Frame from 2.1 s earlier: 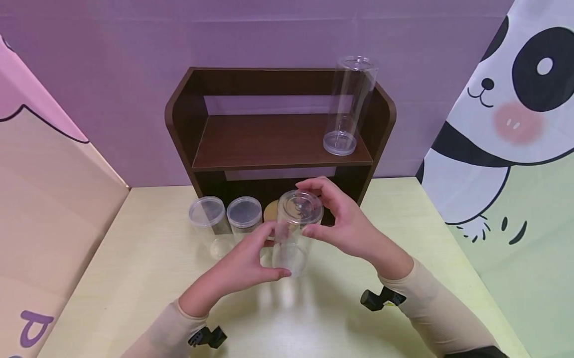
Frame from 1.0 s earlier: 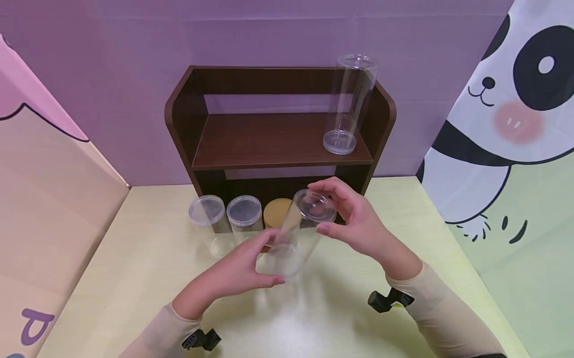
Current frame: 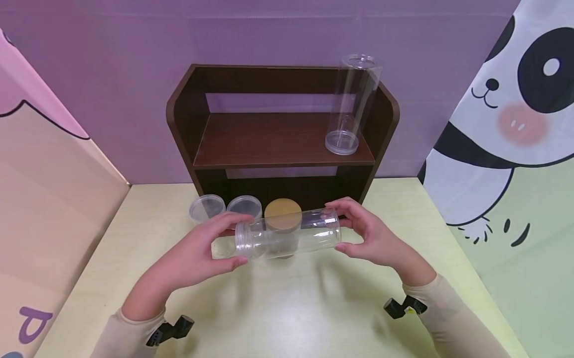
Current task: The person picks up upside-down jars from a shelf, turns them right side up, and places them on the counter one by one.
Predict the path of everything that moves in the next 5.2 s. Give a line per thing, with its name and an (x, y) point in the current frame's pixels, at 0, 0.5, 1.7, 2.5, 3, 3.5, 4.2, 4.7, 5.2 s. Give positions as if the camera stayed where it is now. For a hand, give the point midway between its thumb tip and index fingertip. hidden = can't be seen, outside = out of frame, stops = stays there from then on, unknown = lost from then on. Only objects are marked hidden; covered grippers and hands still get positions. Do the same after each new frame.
clear plastic jar with translucent lid: (289, 235) (289, 234) (291, 251) (292, 254) (294, 251) (304, 246) (309, 244) (312, 243) (315, 235)
left hand: (244, 238) (241, 229) (285, 230) (293, 230) (290, 228) (245, 207) (183, 167) (182, 155) (182, 155)
right hand: (322, 226) (320, 233) (292, 256) (289, 253) (290, 251) (299, 249) (304, 247) (306, 247) (309, 238)

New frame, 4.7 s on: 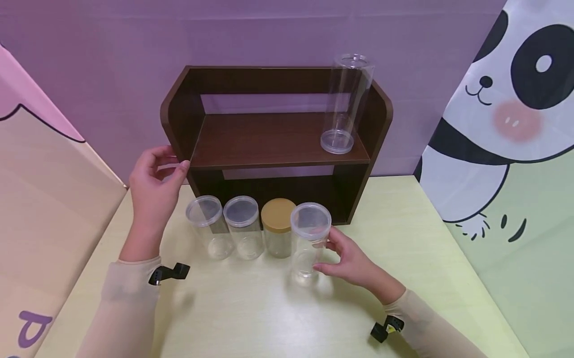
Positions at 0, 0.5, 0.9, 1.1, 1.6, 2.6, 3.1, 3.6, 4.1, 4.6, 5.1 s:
clear plastic jar with translucent lid: (309, 243) (312, 234) (317, 219) (317, 217) (314, 220) stops
right hand: (303, 247) (307, 238) (312, 227) (311, 225) (310, 229) (309, 231) (329, 216) (349, 176) (343, 148) (335, 130) (336, 121)

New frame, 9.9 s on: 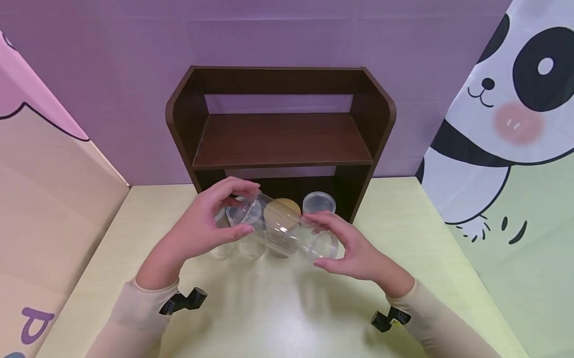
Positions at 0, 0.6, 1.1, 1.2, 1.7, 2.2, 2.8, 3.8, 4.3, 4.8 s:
clear plastic jar with translucent lid: (286, 229) (290, 231) (287, 229) (287, 229) (284, 226) (286, 223) (288, 220) (302, 232) (307, 237) (306, 241)
left hand: (250, 209) (244, 230) (240, 229) (239, 229) (237, 227) (240, 226) (248, 231) (275, 254) (289, 259) (295, 260)
right hand: (301, 238) (311, 230) (314, 227) (314, 226) (315, 225) (319, 217) (326, 201) (314, 207) (305, 214) (300, 219)

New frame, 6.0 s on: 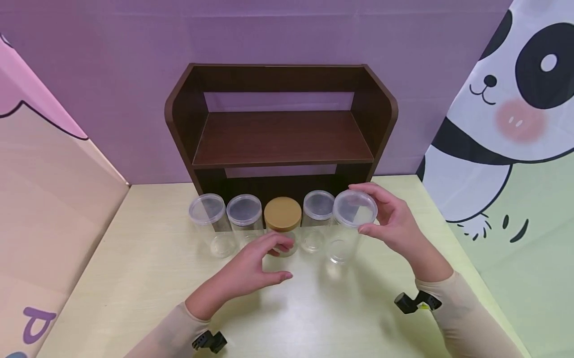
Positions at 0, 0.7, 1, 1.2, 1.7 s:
clear plastic jar with translucent lid: (347, 228) (359, 216) (354, 217) (351, 220) (348, 220)
right hand: (342, 206) (356, 196) (352, 198) (348, 201) (346, 202)

